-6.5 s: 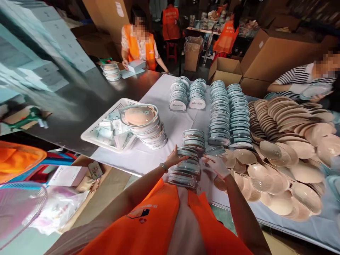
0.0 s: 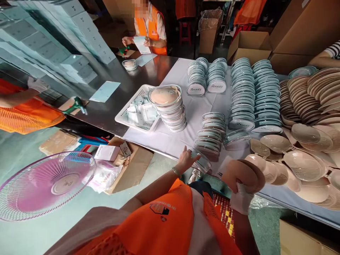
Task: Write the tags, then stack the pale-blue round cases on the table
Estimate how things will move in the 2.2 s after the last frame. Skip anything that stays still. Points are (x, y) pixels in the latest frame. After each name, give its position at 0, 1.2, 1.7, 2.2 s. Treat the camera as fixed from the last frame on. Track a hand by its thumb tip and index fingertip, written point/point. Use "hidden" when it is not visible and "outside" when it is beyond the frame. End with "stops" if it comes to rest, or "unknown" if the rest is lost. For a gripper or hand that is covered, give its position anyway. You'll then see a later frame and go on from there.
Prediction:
left hand: (199, 156)/(192, 155) (207, 167)/(207, 153) (205, 167)/(205, 154) (202, 165)/(202, 149)

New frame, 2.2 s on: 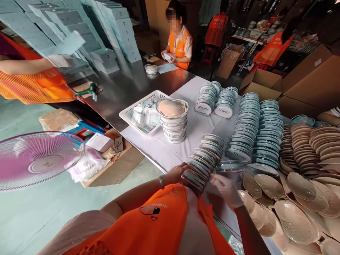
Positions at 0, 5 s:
stack of pale-blue round cases: (206, 159) (209, 165)
left hand: (188, 185)/(192, 168) (213, 158)/(212, 155)

